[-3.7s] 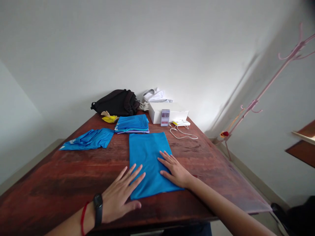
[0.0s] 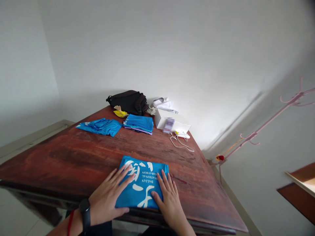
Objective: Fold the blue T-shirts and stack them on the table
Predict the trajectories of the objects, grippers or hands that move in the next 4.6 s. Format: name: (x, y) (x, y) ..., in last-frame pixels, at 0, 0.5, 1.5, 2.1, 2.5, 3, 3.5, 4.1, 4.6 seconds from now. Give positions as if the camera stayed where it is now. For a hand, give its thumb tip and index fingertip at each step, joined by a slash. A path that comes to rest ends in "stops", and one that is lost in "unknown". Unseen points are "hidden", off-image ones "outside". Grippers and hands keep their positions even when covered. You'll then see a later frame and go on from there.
blue T-shirt with white print: (143, 181) (143, 181) (144, 184) (145, 185) (146, 186) (142, 188) (145, 170) (147, 112) (142, 120)
left hand: (123, 209)/(135, 174) (120, 180)/(126, 168) (152, 174)/(147, 164) (150, 178)/(149, 166) (157, 181)/(150, 176) (150, 176)/(149, 179) (151, 153)/(149, 158) (141, 108)/(146, 107) (134, 115)/(141, 117)
right hand: (153, 192)/(157, 174) (154, 191)/(157, 175) (179, 188)/(176, 192) (180, 186)/(176, 186) stops

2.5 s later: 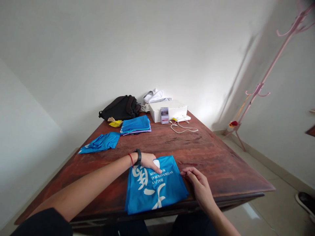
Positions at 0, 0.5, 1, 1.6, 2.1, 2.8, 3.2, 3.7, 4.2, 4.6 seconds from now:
blue T-shirt with white print: (155, 184) (149, 189) (148, 170) (135, 114) (135, 122) (132, 124) stops
left hand: (163, 176)/(157, 172) (153, 174)/(156, 177) (148, 151)/(150, 157) (129, 112)/(133, 109) (126, 121)/(133, 120) (160, 158)/(159, 141) (161, 172)/(165, 152) (163, 171)/(167, 151) (161, 166)/(167, 151) (161, 167)/(166, 151)
right hand: (187, 171)/(184, 173) (187, 170)/(183, 172) (188, 170)/(183, 171) (187, 170)/(183, 171) (187, 170)/(183, 172) (166, 161)/(163, 159) (146, 164)/(142, 148) (149, 159)/(147, 157) stops

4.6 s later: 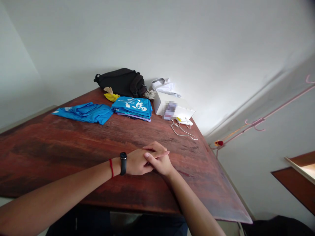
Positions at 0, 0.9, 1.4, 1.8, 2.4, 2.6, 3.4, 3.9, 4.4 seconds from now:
left hand: (154, 167)/(168, 152) (156, 156)/(163, 169) (157, 152)/(161, 164) (158, 152)/(158, 165) (158, 150)/(154, 165) (156, 148)/(155, 161) (160, 151)/(157, 165) (157, 146)/(159, 156) (142, 127)/(146, 121)
right hand: (145, 154)/(143, 150) (140, 182)/(135, 153) (140, 165)/(136, 152) (139, 162)/(137, 152) (141, 156)/(141, 149) (143, 152)/(143, 146) (140, 160)/(139, 149) (141, 155)/(147, 151) (160, 141)/(161, 143)

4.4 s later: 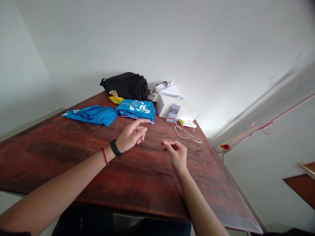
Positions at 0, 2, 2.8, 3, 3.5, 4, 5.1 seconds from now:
blue T-shirt with PEAK logo: (94, 115) (127, 133) (143, 141) (148, 143) (145, 142) (147, 139) (141, 147)
left hand: (146, 129)/(149, 124) (141, 123)/(140, 131) (144, 146)/(145, 136) (139, 145)/(140, 138) (126, 133)/(131, 129) (131, 117)/(132, 114) (157, 151)/(166, 157)
right hand: (164, 143)/(164, 145) (157, 149)/(152, 147) unknown

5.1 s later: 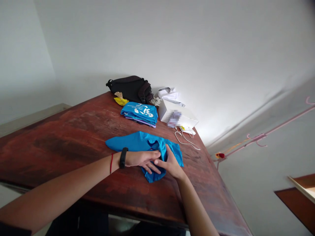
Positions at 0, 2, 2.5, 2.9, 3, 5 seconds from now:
blue T-shirt with PEAK logo: (147, 149) (171, 159) (206, 182) hidden outside outside
left hand: (163, 154)/(169, 160) (160, 122)/(162, 123) (170, 103)/(153, 116) unknown
right hand: (154, 159)/(157, 146) (199, 145)/(191, 145) (274, 158)/(253, 151) unknown

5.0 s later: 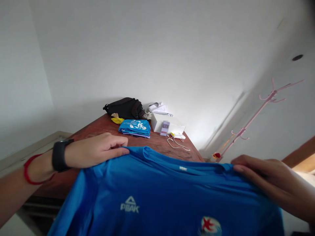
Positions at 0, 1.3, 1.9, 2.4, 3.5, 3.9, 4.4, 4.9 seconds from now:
blue T-shirt with PEAK logo: (167, 203) (146, 181) (147, 182) stops
left hand: (127, 156)/(116, 160) (131, 138)/(124, 143) (136, 142)/(135, 141) (143, 158)/(142, 147) (178, 166)/(176, 157) (179, 165)/(177, 157) unknown

